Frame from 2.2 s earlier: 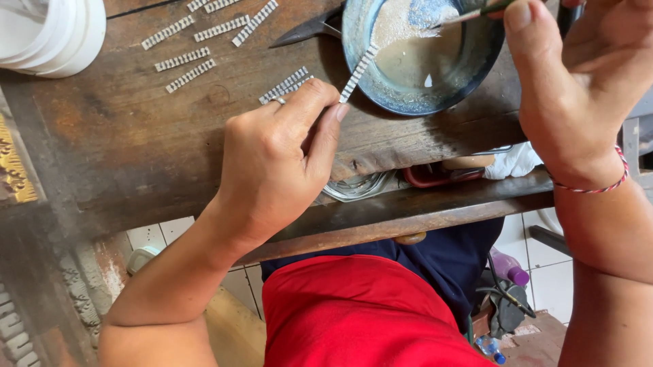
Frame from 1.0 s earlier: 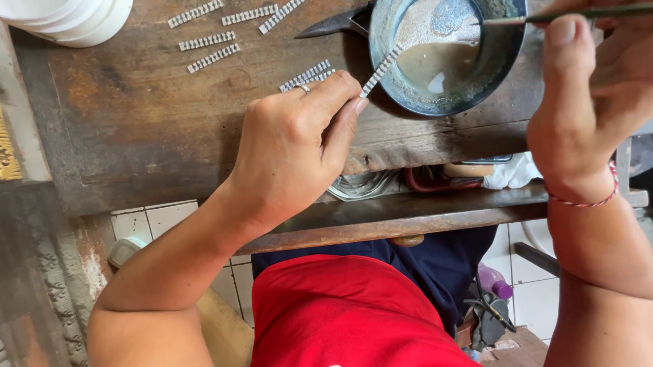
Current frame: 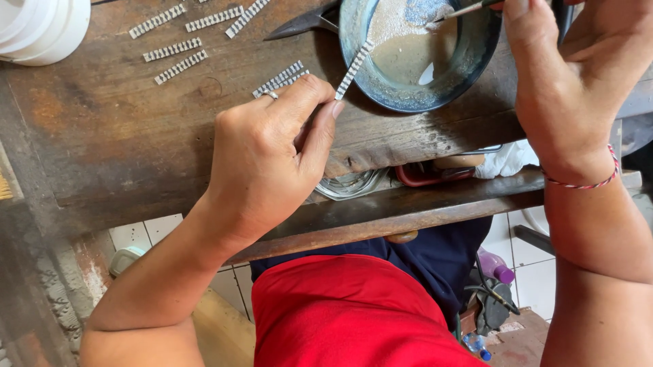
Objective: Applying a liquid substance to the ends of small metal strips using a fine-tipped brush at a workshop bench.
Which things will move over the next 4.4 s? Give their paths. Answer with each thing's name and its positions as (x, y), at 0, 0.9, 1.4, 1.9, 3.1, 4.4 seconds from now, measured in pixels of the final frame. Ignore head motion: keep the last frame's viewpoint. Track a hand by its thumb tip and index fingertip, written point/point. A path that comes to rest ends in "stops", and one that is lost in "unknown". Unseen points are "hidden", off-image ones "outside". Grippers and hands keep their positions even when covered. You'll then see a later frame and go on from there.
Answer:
green fine-tipped paintbrush: (482, 5) (508, 160) (494, 160) (492, 160) (492, 162) (497, 165)
right hand: outside (409, 106)/(421, 124) (403, 101)/(416, 123) (408, 104)/(413, 123) stops

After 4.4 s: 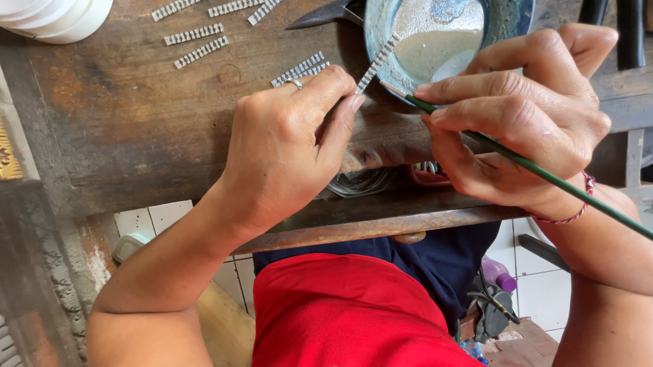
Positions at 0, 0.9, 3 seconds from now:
green fine-tipped paintbrush: (524, 163) (562, 100) hidden
right hand: (435, 101)/(441, 117) (481, 81)/(474, 61) unknown

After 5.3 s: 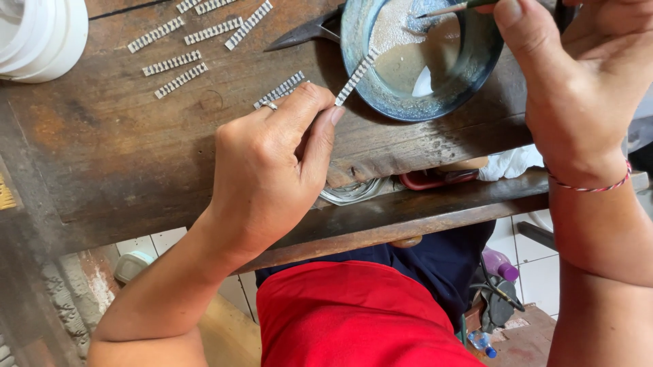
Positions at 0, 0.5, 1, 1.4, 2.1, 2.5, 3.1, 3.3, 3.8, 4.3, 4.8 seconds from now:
green fine-tipped paintbrush: (471, 4) (518, 111) (515, 156) (508, 164) stops
right hand: outside (458, 94)/(470, 103) (429, 113)/(442, 130) (423, 114)/(433, 133) (415, 116)/(423, 131) stops

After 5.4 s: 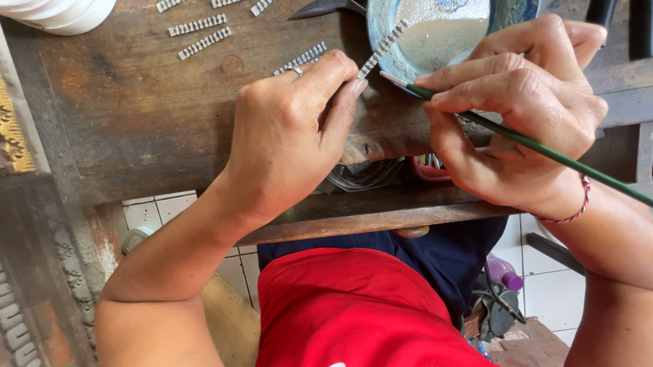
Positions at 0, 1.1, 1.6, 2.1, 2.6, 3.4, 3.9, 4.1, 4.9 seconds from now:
green fine-tipped paintbrush: (527, 141) hidden hidden outside (564, 53) (557, 63) (556, 66) (556, 67) (551, 90)

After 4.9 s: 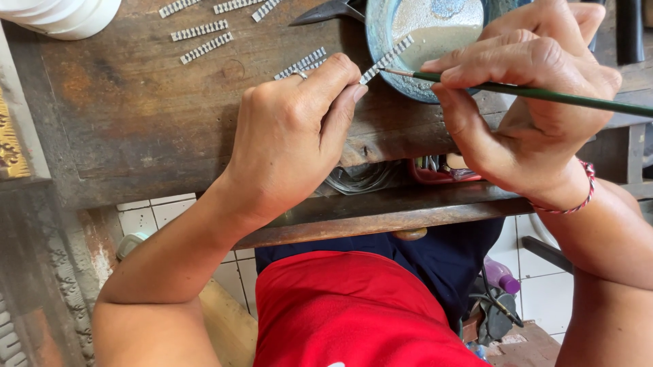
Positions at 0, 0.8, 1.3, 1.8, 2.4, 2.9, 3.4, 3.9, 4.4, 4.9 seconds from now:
green fine-tipped paintbrush: (541, 94) (538, 96) (542, 87) (537, 91) (554, 81) (630, 81) (615, 65) (624, 9) outside outside
small segmented metal strip: (387, 59) (386, 59) (385, 58) (385, 57) (387, 58) (385, 58) (368, 10) (355, 58) outside (392, 2)
left hand: (355, 84)/(350, 92) (355, 83)/(350, 92) (354, 83)/(349, 95) (355, 84)/(350, 93) (355, 83)/(350, 92) (356, 87)/(349, 90) (339, 58)/(333, 49) (348, 68)/(351, 41) (373, 3)/(374, 15) (361, 39)/(365, 44)
right hand: (445, 69)/(453, 83) (445, 67)/(451, 82) (450, 68)/(464, 81) (448, 66)/(455, 81) (467, 60)/(470, 75) (487, 52)/(494, 61) outside/(516, 16) unknown

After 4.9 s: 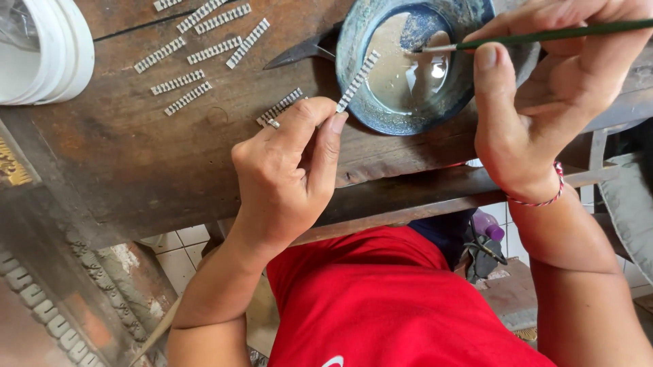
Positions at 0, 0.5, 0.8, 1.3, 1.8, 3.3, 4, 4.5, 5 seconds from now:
green fine-tipped paintbrush: (561, 33) (544, 39) (535, 35) (529, 38) (531, 39) (505, 157) (493, 161) (491, 162) (488, 165)
right hand: (494, 36)/(558, 26) (487, 39)/(540, 37) (480, 36)/(526, 34) (481, 36)/(522, 34) (480, 36)/(523, 33) (415, 123)/(436, 135) (408, 126)/(423, 137) stops

